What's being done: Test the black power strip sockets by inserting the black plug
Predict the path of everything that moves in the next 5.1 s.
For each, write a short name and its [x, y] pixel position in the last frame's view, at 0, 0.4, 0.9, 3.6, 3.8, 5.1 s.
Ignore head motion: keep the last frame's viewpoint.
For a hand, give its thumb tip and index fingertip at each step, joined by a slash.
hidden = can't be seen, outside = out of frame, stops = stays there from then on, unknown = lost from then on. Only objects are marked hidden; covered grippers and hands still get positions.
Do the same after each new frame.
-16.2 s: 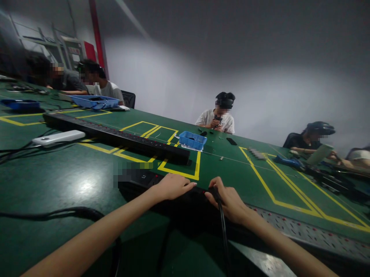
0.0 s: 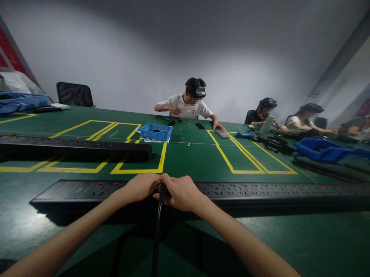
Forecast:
black plug with cable: [162, 189] [162, 189] [162, 189] [172, 178] [176, 175] [175, 188]
right hand: [157, 197]/[162, 182] [157, 196]/[162, 181] [157, 195]/[162, 182] [168, 181]/[170, 172] [169, 176]/[171, 172] [171, 192]/[175, 183]

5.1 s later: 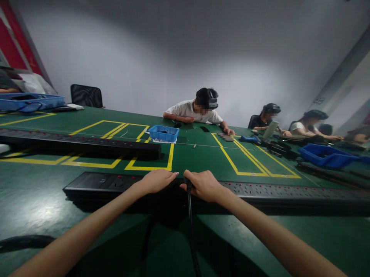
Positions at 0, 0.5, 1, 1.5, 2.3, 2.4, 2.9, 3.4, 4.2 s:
left hand: [180, 175]/[173, 181] [179, 176]/[175, 180] [185, 176]/[179, 181] [186, 180]/[186, 182] [189, 178]/[187, 181] stops

